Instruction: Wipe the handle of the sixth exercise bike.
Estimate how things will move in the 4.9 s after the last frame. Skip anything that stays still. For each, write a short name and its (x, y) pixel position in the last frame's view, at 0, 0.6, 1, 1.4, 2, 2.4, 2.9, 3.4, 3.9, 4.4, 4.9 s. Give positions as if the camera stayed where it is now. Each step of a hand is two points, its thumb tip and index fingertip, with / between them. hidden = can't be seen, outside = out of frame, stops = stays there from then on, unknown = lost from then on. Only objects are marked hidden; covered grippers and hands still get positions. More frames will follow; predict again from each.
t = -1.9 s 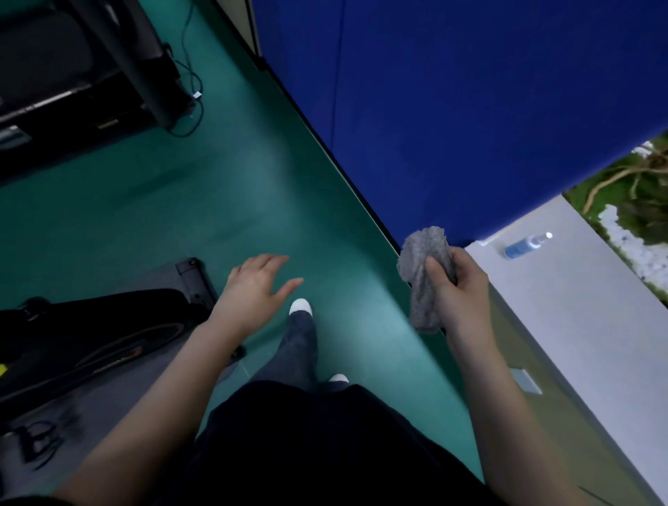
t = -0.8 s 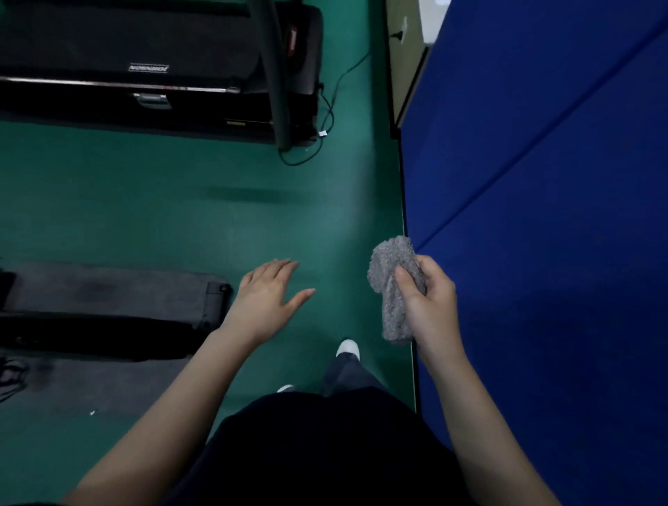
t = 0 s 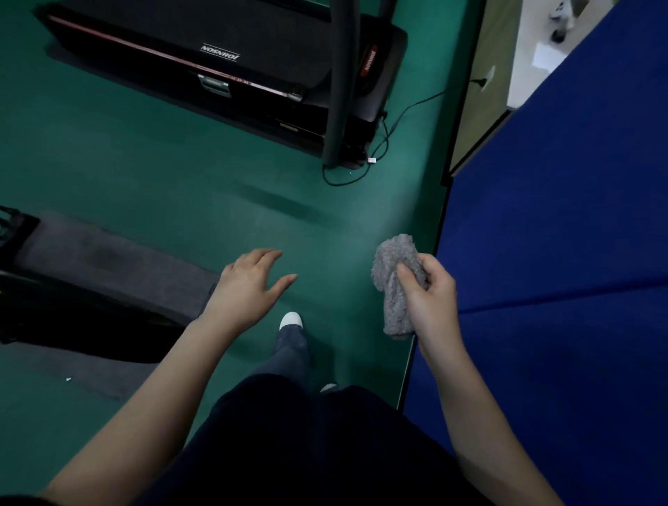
gray cleaning cloth: (397, 282) (291, 167) (284, 90) (278, 51) (154, 29) (66, 48) outside outside outside outside outside
left hand: (291, 275)/(277, 251) (220, 205)/(203, 190) (220, 159)/(195, 155) (220, 120)/(193, 126) (119, 109)/(93, 121) (43, 136)/(17, 154) outside outside outside outside outside
right hand: (398, 264)/(395, 262) (289, 154)/(282, 150) (278, 82)/(271, 75) (266, 39)/(260, 37) (140, 19)/(135, 21) (47, 40)/(47, 44) outside outside outside outside outside

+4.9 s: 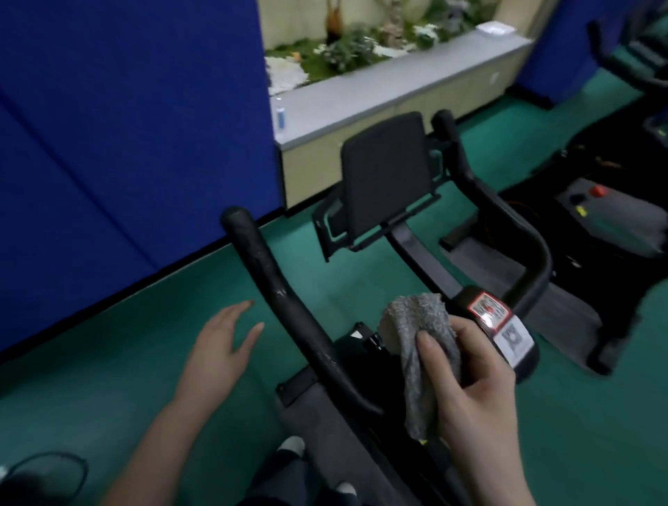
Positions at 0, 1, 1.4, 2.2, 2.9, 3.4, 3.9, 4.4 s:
gray cleaning cloth: (420, 355) (232, 206) (252, 217) (260, 246) (231, 248) (231, 275) (226, 269) (229, 222)
left hand: (260, 328)/(251, 306) (242, 252)/(226, 231) (243, 251)/(225, 230) (251, 269)/(241, 251) (272, 290)/(261, 278) (278, 291)/(271, 282) (270, 289)/(258, 282) (255, 272)/(238, 260)
right hand: (416, 333)/(415, 326) (227, 190)/(229, 204) (258, 199)/(262, 220) (267, 245)/(259, 231) (234, 242)/(222, 240) (233, 272)/(230, 272) (242, 253)/(229, 261) (245, 215)/(223, 206)

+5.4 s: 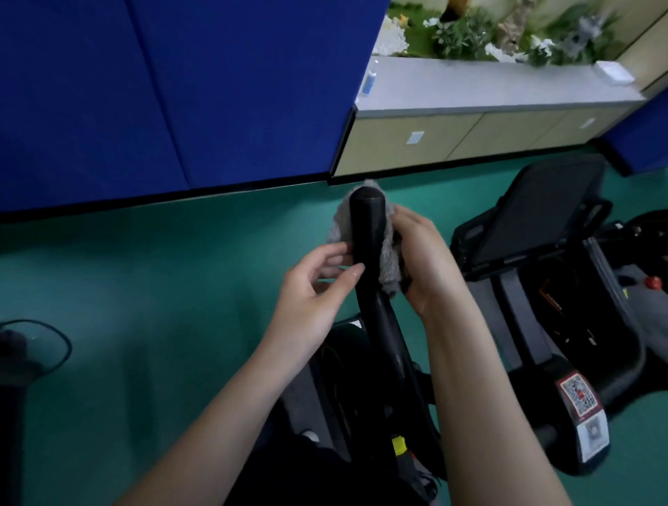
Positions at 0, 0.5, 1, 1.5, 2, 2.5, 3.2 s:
gray cleaning cloth: (384, 238) (398, 298) (395, 304) (396, 331) (403, 333) (405, 341) (414, 364)
left hand: (360, 267)/(358, 247) (380, 229)/(384, 206) (399, 226)/(382, 230) (406, 235)/(386, 236) (400, 257)/(385, 257) (395, 255)/(383, 258) (405, 278)/(392, 273)
right hand: (379, 220)/(360, 222) (398, 291)/(388, 294) (390, 295)/(395, 287) (389, 331)/(391, 318) (401, 294)/(387, 296) (392, 303)/(377, 310) (412, 343)/(406, 340)

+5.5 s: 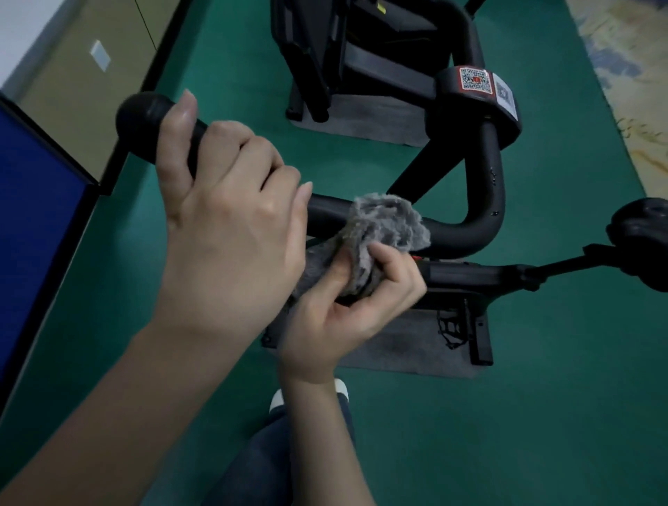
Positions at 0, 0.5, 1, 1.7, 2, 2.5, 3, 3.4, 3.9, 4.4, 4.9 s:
gray cleaning cloth: (365, 240) (433, 246) (428, 208) (432, 217) (456, 225) (460, 222) (412, 277) (381, 271) (396, 271) (459, 276) (470, 232)
left hand: (291, 168)/(268, 181) (367, 204)/(353, 191) (376, 208)/(364, 198) (377, 207)/(366, 200) (376, 209)/(362, 200) (377, 210)/(365, 203) (377, 210)/(363, 198) (375, 213)/(362, 199) (380, 214)/(365, 195) (424, 227)/(406, 207) (422, 226)/(406, 207)
right hand: (352, 252)/(366, 248) (427, 248)/(445, 240) (429, 191)/(422, 184) (397, 189)/(391, 188) (410, 202)/(402, 207) (482, 219)/(477, 207) (430, 271)/(454, 275) (376, 260)/(384, 252) (410, 262)/(420, 248) (473, 271)/(496, 251) (479, 256)/(477, 219)

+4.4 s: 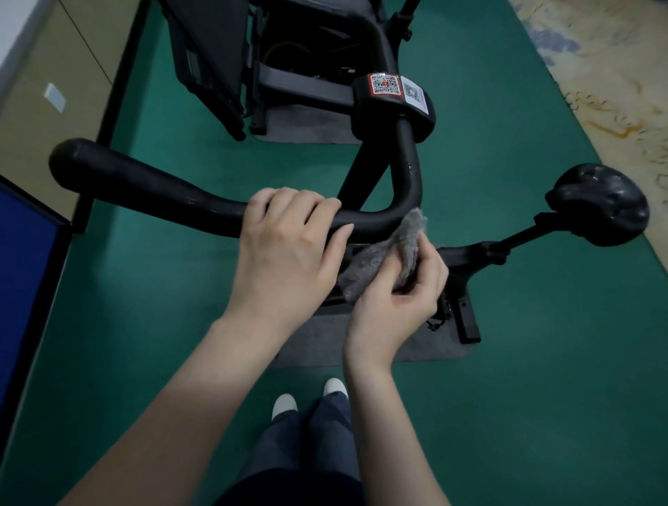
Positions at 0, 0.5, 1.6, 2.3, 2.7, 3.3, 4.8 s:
gray cleaning cloth: (386, 257) (386, 218) (412, 170) (413, 140) (409, 131) (428, 161) (390, 113)
left hand: (343, 219)/(330, 205) (341, 219)/(329, 205) (379, 206)/(356, 206) (394, 194)/(368, 200) (396, 192)/(367, 199) (394, 196)/(367, 202) (395, 199)/(367, 211)
right hand: (397, 250)/(411, 231) (397, 237)/(389, 206) (433, 185)/(416, 165) (426, 149)/(409, 135) (423, 139)/(409, 126) (429, 153)/(428, 140) (411, 106)/(393, 106)

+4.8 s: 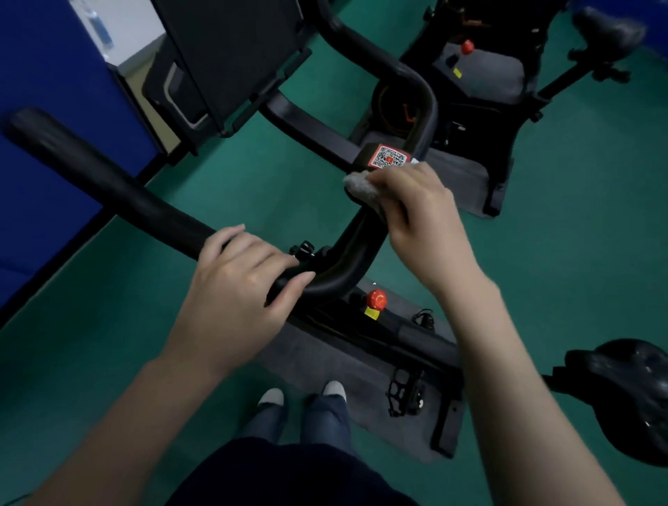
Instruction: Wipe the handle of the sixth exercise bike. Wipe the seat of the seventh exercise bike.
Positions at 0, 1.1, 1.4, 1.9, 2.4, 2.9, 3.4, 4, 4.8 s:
gray cleaning cloth: (363, 189) (346, 221) (349, 215) (382, 219) (378, 276) (390, 336) (473, 454) outside outside
left hand: (307, 272)/(291, 269) (311, 263)/(294, 264) (311, 263)/(294, 264) (311, 263)/(293, 267) (306, 263)/(290, 269) (328, 282)/(312, 258) (444, 396)/(437, 346) outside outside
right hand: (385, 192)/(372, 184) (370, 210)/(340, 212) (379, 215)/(356, 210) (401, 237)/(390, 216) (390, 262)/(399, 246) (403, 318)/(402, 310) (492, 443)/(493, 430) outside outside

